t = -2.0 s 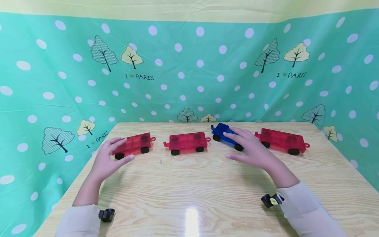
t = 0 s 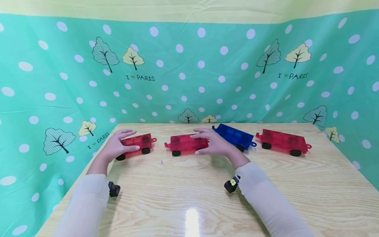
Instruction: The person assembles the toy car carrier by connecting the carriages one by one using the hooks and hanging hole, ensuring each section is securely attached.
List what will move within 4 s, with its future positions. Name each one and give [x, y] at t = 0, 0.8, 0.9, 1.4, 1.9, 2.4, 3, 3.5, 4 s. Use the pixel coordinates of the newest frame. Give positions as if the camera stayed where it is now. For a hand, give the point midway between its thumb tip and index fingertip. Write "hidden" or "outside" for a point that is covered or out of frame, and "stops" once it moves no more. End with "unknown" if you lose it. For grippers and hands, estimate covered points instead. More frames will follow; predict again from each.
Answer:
red toy carriage: [134, 145] [134, 145] [134, 146] [135, 146] [135, 147] [138, 147] [141, 148] [145, 149] [147, 149]
left hand: [133, 139] [138, 143] [138, 143] [138, 145] [139, 146] [141, 147] [143, 149] [148, 149] [150, 150]

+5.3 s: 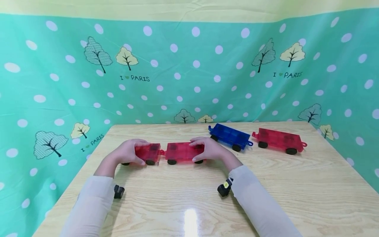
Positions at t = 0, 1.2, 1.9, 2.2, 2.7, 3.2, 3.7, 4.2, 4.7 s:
left hand: [145, 155] [138, 155] stops
right hand: [188, 153] [198, 145] [210, 141] [213, 140] [218, 135] [222, 132] [223, 134] [225, 134] [228, 136]

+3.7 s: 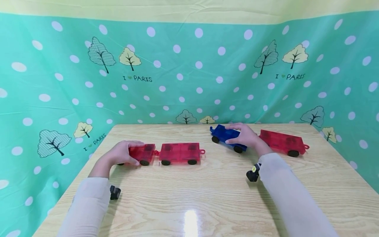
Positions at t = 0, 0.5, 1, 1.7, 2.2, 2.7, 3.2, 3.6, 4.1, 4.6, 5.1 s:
blue toy carriage: [231, 138] [231, 138] [232, 139] [235, 143] [234, 146] [235, 151] stops
left hand: [139, 155] [139, 155] [139, 155] [139, 155] [139, 155] [139, 155] [140, 155] [143, 150] [149, 148] [159, 147] [172, 149]
right hand: [225, 135] [227, 135] [229, 137] [232, 142] [231, 146] [232, 151] stops

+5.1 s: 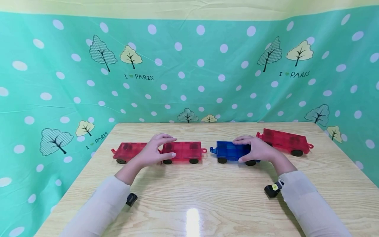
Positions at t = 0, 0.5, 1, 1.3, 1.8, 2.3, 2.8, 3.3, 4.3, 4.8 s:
blue toy carriage: [237, 151] [237, 151] [236, 152] [236, 152] [235, 152] [234, 152] [231, 152] stops
left hand: [174, 148] [182, 149] unknown

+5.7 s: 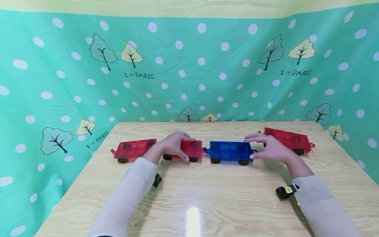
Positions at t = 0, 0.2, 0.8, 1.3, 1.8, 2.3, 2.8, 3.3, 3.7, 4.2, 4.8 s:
red toy carriage: [287, 140] [287, 140] [287, 140] [287, 140] [287, 140] [286, 140] [287, 140] [287, 141] [287, 143] [287, 146] [285, 150]
right hand: [245, 150] [249, 148] [264, 140] [274, 137] [278, 136] [277, 137] [279, 139] [280, 140] [280, 142] [280, 146] [281, 151]

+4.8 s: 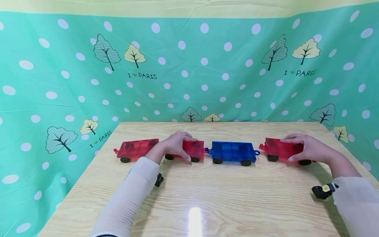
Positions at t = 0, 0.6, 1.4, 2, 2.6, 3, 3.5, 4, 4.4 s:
left hand: [192, 151] [192, 151] [193, 150] [200, 145] [216, 147] [224, 151] [234, 154] [238, 154] [240, 153]

